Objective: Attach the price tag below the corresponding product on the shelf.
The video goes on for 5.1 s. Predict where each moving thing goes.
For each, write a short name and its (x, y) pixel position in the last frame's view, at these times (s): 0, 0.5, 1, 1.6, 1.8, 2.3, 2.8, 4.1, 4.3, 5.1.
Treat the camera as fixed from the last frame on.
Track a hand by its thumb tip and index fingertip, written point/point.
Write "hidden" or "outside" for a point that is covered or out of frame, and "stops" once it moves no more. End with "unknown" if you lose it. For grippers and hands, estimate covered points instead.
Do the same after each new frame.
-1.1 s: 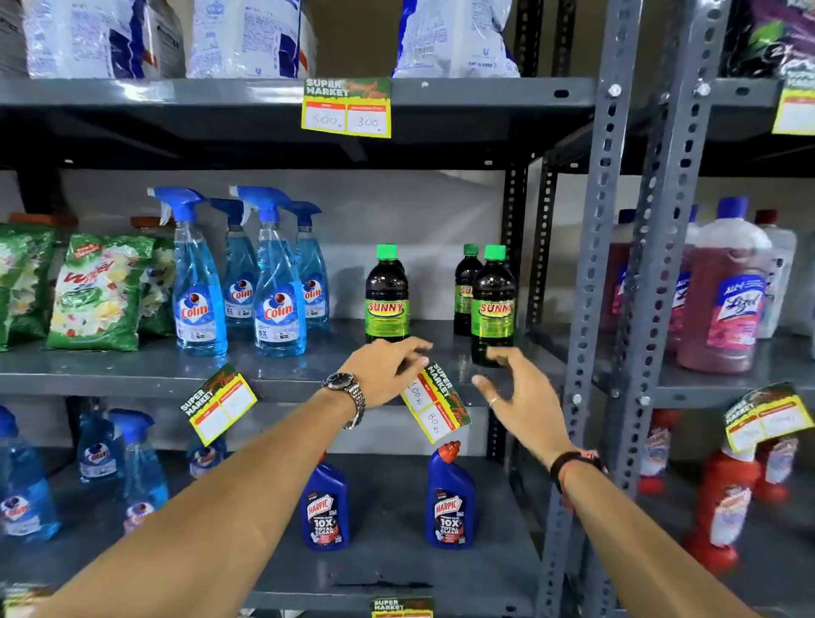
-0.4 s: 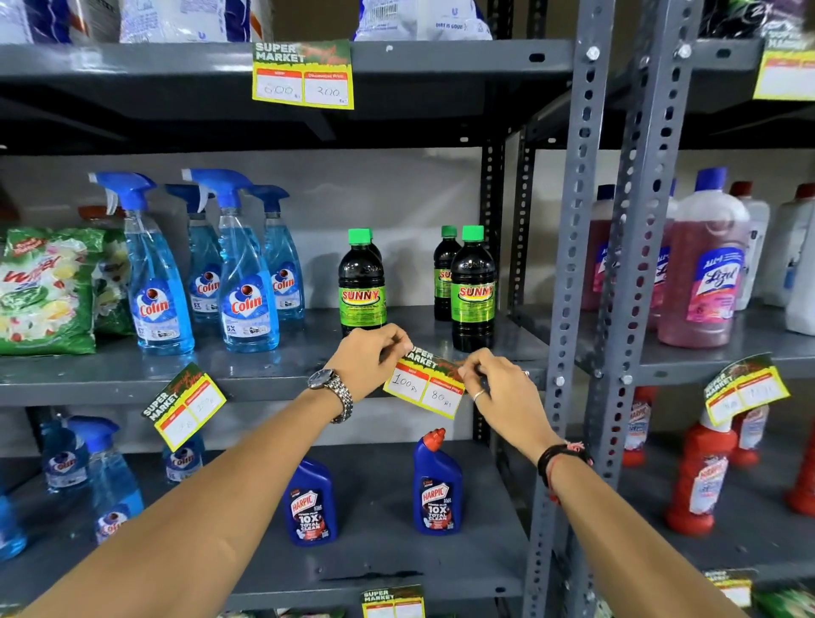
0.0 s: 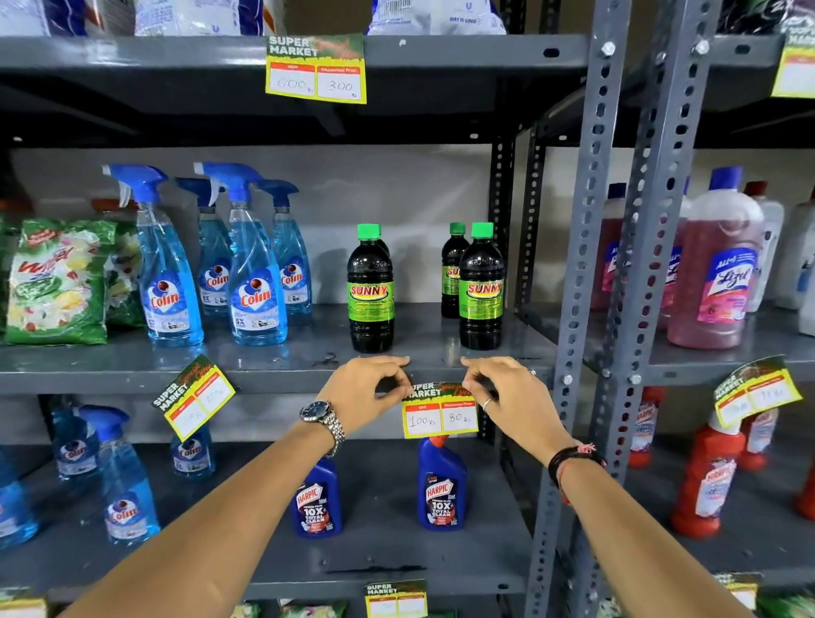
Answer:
yellow supermarket price tag: (439, 410) (435, 395) (436, 392) (440, 395) (440, 395) (440, 395) (440, 395) (440, 395) (440, 395) hidden
yellow supermarket price tag: (195, 396) (195, 396) (195, 396) (195, 396) (195, 396) (170, 398) (160, 388) (170, 397) stops
left hand: (409, 390)/(406, 389) (407, 373)/(406, 372) (416, 370)/(407, 353) (248, 359)/(249, 346) (176, 373)/(181, 366) (145, 410)/(150, 408) (134, 375)/(125, 377) (168, 370)/(134, 372) (156, 375)/(131, 373) outside
right hand: (470, 382)/(468, 384) (468, 372)/(466, 371) (453, 365)/(469, 357) (435, 348)/(421, 334) (343, 348)/(335, 336) (189, 363)/(204, 351) (206, 356)/(210, 360) (189, 369)/(215, 359) (220, 371)/(221, 357) (5, 376)/(11, 358)

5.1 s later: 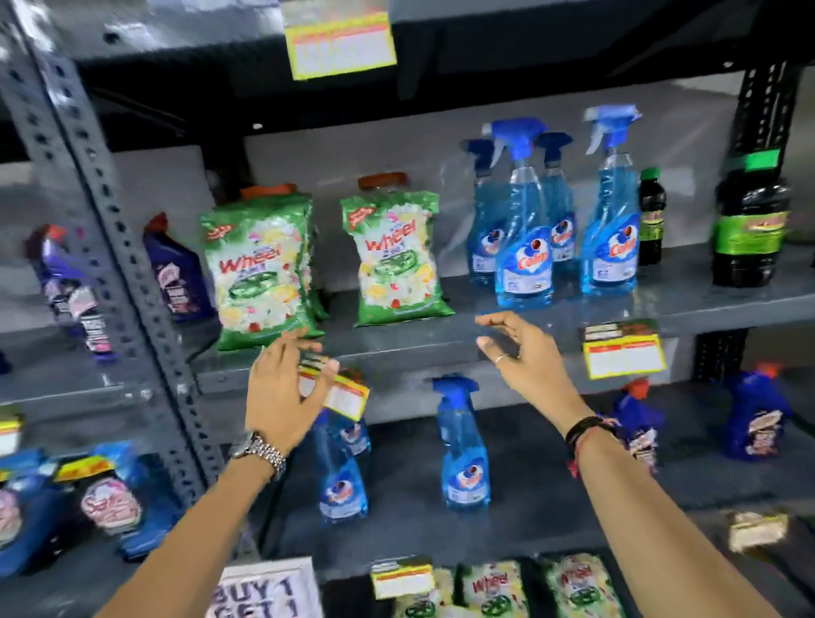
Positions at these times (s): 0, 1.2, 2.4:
left hand: (333, 363)/(319, 356) (298, 376)/(301, 378) (314, 359)/(281, 369)
right hand: (479, 341)/(475, 324) (376, 361)/(372, 368) (340, 352)/(374, 339)

